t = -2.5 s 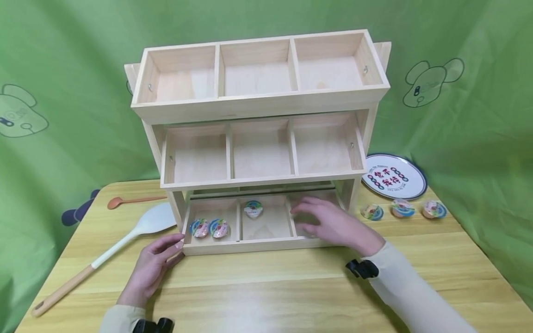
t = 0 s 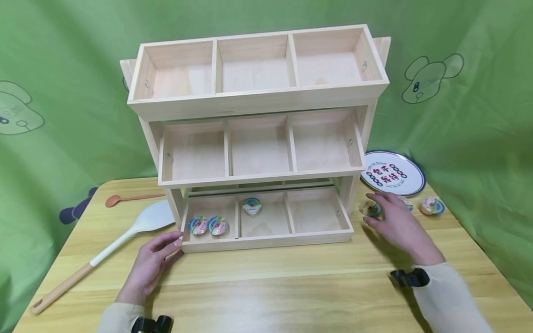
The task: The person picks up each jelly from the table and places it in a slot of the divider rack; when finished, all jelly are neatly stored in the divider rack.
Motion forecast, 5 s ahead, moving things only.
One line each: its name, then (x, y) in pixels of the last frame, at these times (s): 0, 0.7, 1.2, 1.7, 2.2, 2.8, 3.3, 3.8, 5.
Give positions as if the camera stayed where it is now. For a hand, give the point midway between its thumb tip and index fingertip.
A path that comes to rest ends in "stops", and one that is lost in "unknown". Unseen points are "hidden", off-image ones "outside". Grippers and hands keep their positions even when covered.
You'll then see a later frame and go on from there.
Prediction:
yellow jelly cup with rainbow lid: (371, 209) (369, 209) (370, 209) (369, 213) (372, 216) (371, 220) (367, 221) (353, 219) (315, 221)
right hand: (377, 206) (376, 211) (378, 211) (377, 212) (380, 214) (377, 218) (371, 220) (358, 220) (321, 220)

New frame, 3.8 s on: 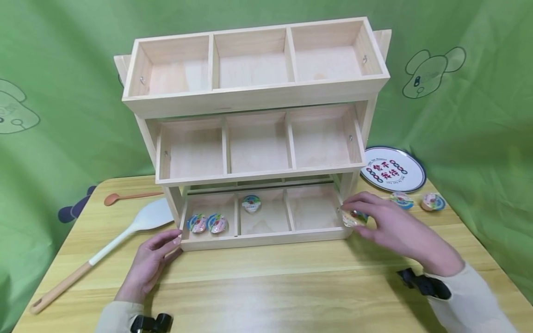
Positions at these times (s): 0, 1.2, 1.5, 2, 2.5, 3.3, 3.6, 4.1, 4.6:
yellow jelly cup with rainbow lid: (353, 216) (315, 218) (304, 217) (286, 214) (275, 211) (271, 217) stops
right hand: (359, 217) (321, 217) (309, 218) (291, 214) (281, 212) (277, 219) (278, 218) (293, 214) (309, 218)

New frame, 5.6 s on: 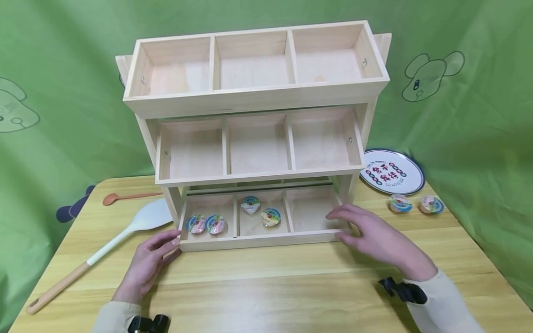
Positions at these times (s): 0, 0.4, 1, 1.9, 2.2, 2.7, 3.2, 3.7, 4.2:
jelly cup with blue rainbow lid: (401, 203) (401, 203) (401, 203) (401, 203) (401, 203) (399, 202) (394, 207) (390, 215) (385, 219)
right hand: (343, 225) (351, 226) (369, 219) (400, 205) (404, 199) (402, 200) (400, 204) (396, 215) (386, 218)

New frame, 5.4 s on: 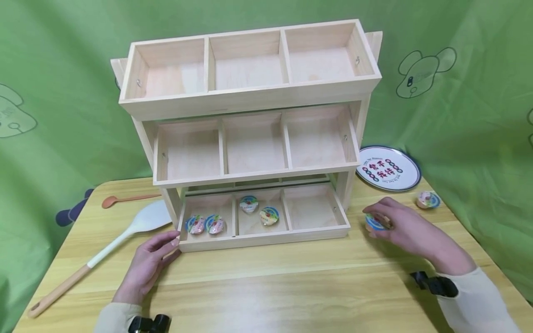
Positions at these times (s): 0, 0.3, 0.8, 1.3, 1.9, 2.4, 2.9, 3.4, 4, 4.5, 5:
jelly cup with blue rainbow lid: (376, 222) (373, 222) (355, 220) (336, 215) (318, 208) (305, 203) (299, 205) stops
right hand: (378, 221) (374, 220) (357, 222) (339, 215) (321, 209) (310, 203) (303, 206) (301, 205) (311, 206) (328, 209) (347, 214)

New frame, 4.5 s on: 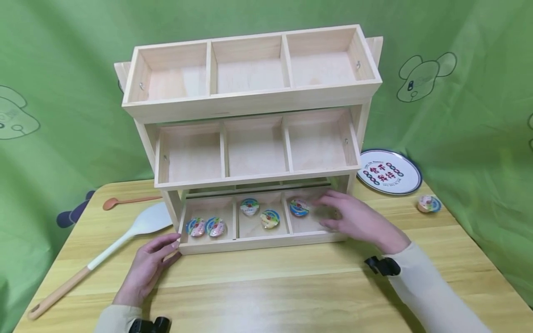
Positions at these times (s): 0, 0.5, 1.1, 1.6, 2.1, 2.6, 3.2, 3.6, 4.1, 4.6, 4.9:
pink jelly cup with rainbow lid: (429, 203) (429, 203) (429, 203) (429, 203) (429, 203) (427, 207) (417, 214) (406, 217) (393, 220) (382, 220) (368, 219)
right hand: (329, 212) (348, 217) (382, 215) (413, 204) (427, 198) (429, 202) (413, 209) (404, 213) (391, 217) (381, 219) (367, 219)

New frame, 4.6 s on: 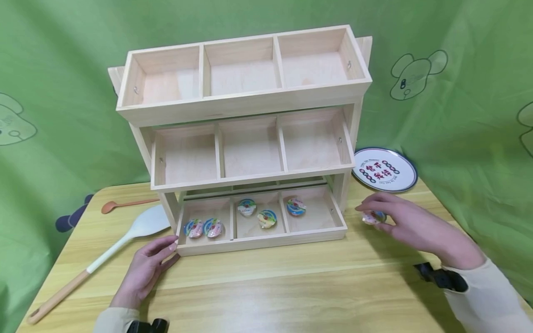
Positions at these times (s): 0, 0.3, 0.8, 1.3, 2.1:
pink jelly cup with rainbow lid: (373, 216) (359, 216) (335, 214) (321, 213) (320, 215)
right hand: (376, 217) (362, 217) (339, 213) (328, 215) (326, 218)

